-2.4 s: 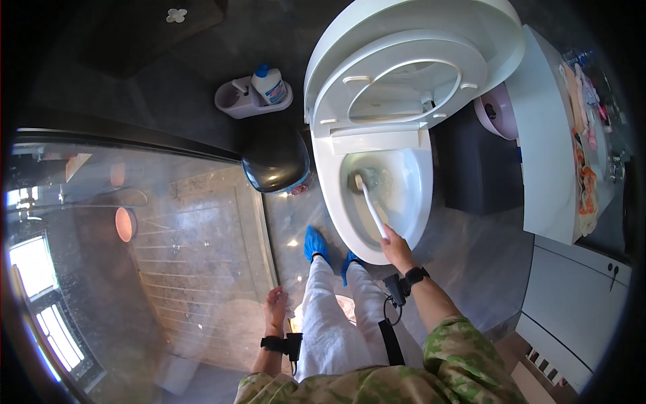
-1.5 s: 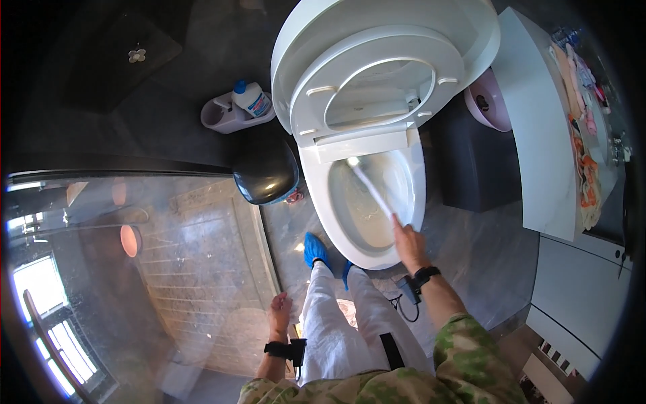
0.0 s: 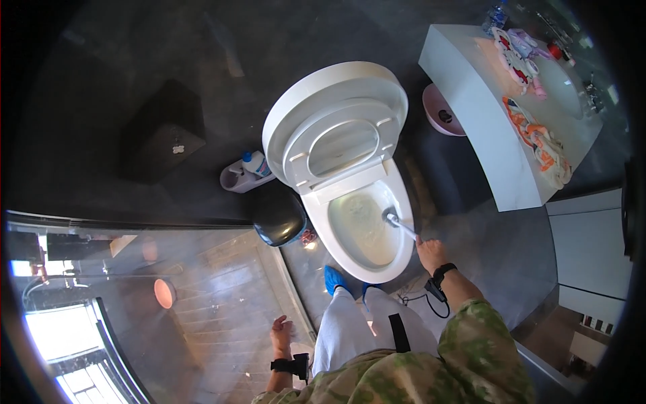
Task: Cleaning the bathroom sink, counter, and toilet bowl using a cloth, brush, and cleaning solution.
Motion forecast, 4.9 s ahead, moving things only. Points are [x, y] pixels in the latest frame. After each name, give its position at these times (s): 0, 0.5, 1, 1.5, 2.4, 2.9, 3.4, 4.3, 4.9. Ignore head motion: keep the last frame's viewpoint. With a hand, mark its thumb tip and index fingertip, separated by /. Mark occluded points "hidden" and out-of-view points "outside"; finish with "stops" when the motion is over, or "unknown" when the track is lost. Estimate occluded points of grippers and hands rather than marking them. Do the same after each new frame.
white toilet brush: [403, 226] [380, 248] [392, 231] [273, 198] [280, 192] [284, 188] stops
small crumpled white cloth: hidden hidden hidden hidden [262, 306] [170, 207] [147, 118] hidden hidden
left hand: [290, 322]/[286, 316] [280, 327]/[276, 320] [276, 317]/[273, 311] [261, 298]/[259, 293] [252, 299]/[251, 297] [172, 216]/[166, 208] [154, 129]/[158, 116] [270, 278]/[272, 278] [277, 245]/[274, 250]
right hand: [420, 245]/[422, 241] [394, 270]/[393, 265] [411, 257]/[408, 250] [269, 220]/[264, 207] [204, 184]/[206, 178] [213, 187]/[207, 183] [256, 175]/[248, 164] [334, 276]/[332, 270] [303, 229]/[312, 226]

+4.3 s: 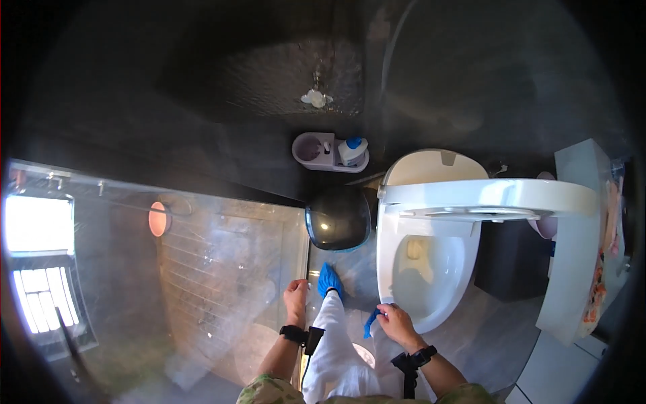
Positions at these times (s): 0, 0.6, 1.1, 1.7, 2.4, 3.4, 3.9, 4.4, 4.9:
white toilet brush: [355, 180] [355, 180] [355, 180] [355, 180] hidden [347, 200] [338, 186] [305, 173] [305, 143]
black lidded trash can: [338, 218] [341, 218] [347, 265] stops
small crumpled white cloth: hidden hidden hidden [320, 222] hidden [316, 252] [323, 252] [307, 238] [299, 278]
left hand: [304, 282]/[305, 281] [320, 240]/[311, 240] [313, 288]/[315, 281] [326, 211]/[330, 203] [340, 202]/[344, 197] [316, 241]/[321, 236] [320, 241]/[328, 237] [299, 229]/[300, 216] [292, 272]/[291, 263]
right hand: [379, 315]/[379, 307] [360, 239]/[367, 239] [365, 294]/[370, 293] [360, 297]/[363, 296] [359, 300]/[360, 299] [345, 237]/[362, 221] [336, 195]/[349, 171] [317, 186]/[315, 174] [309, 138]/[313, 140]

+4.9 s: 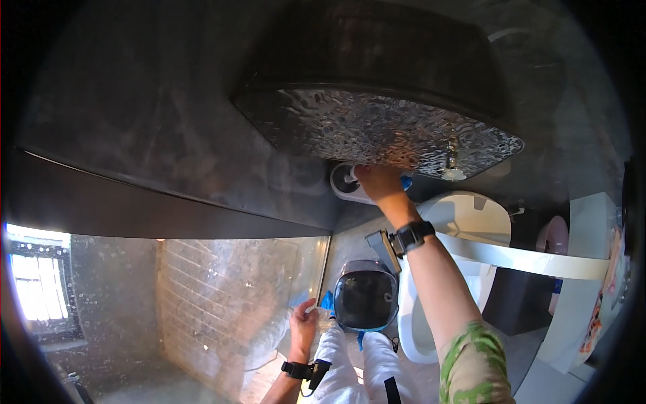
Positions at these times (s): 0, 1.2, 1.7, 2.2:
white toilet brush: [354, 175] [338, 163] stops
small crumpled white cloth: [322, 317] [353, 274] [325, 314] [329, 317]
left hand: [315, 311]/[313, 301] [355, 292]/[361, 280] [328, 321]/[323, 312] [326, 316]/[324, 307]
right hand: [357, 168]/[360, 171] [373, 330]/[370, 314] [377, 330]/[382, 315] [380, 326]/[387, 320]

